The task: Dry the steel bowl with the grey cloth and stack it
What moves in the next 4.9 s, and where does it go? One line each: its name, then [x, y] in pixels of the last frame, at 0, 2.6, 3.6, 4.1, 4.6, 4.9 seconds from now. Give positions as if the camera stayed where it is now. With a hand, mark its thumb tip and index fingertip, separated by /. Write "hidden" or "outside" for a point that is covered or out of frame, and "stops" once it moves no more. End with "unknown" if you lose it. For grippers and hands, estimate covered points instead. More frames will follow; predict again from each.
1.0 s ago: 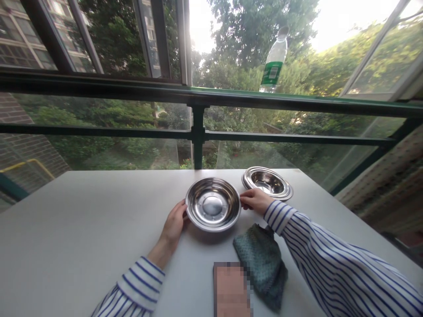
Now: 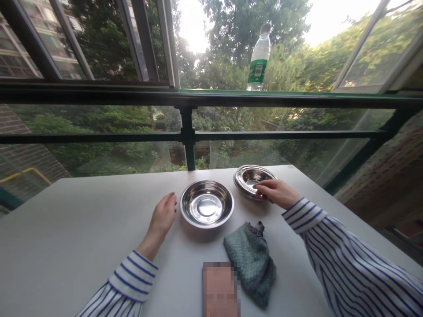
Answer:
stack of nested steel bowls: [255, 181] [251, 174] [210, 188] [207, 196] stops
left hand: [177, 195]/[178, 193] [231, 166]/[228, 167] [194, 177]/[192, 187] unknown

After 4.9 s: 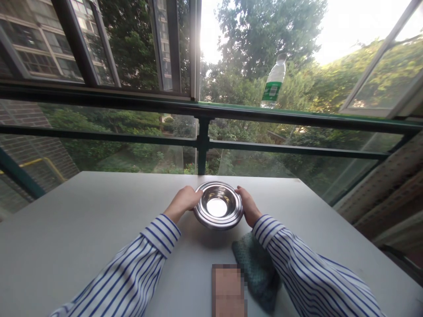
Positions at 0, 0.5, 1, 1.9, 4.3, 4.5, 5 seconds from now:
stack of nested steel bowls: [219, 203] [219, 205] [219, 205] [218, 204] [268, 184] [265, 186] [272, 185]
left hand: [202, 194]/[199, 194] [204, 194]/[199, 200] [200, 189]/[202, 196] [192, 200]/[197, 205] [246, 180]/[246, 187] [243, 180]/[243, 187] [240, 225]/[231, 235]
right hand: [236, 188]/[235, 186] [235, 188]/[235, 186] [232, 192]/[233, 189] [241, 200]/[236, 204] unknown

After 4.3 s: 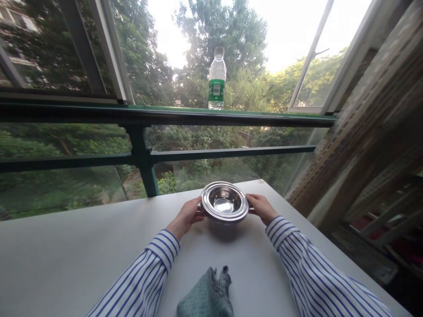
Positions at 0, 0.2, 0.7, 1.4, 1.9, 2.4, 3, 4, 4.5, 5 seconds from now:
grey cloth: [208, 297] [208, 297] [208, 297] [197, 283] [156, 254] [154, 237] [151, 275] [137, 266] [134, 262] [124, 268]
left hand: [205, 196]/[208, 203] [202, 197]/[205, 204] [194, 267]/[184, 285] [185, 256]/[193, 248] [148, 228]/[151, 222] [155, 229]/[156, 214] [133, 227]/[149, 202] [160, 236]/[153, 208] [122, 216]/[140, 206] [140, 237]/[141, 199]

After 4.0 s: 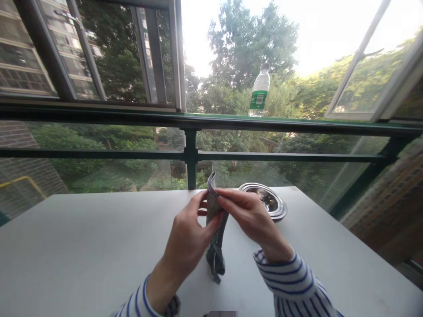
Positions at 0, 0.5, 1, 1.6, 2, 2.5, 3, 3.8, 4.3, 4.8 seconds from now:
grey cloth: [215, 227] [211, 225] [210, 225] [202, 232] [205, 229] [202, 256] [209, 254] stops
left hand: [221, 213]/[212, 192] [194, 194]/[200, 190] [211, 210]/[204, 184] [194, 195]/[198, 188] [194, 198]/[195, 192] [193, 210]/[193, 209] [198, 270]/[203, 255] [191, 287]/[196, 284] [191, 293]/[201, 277] [193, 290]/[196, 293]
right hand: [218, 200]/[210, 191] [221, 197]/[214, 191] [216, 200]/[206, 186] [227, 198]/[226, 196] [228, 192]/[228, 178] [211, 217]/[211, 208] [221, 223]/[221, 208] [241, 290]/[225, 279] [232, 296]/[224, 291] [231, 300]/[223, 298]

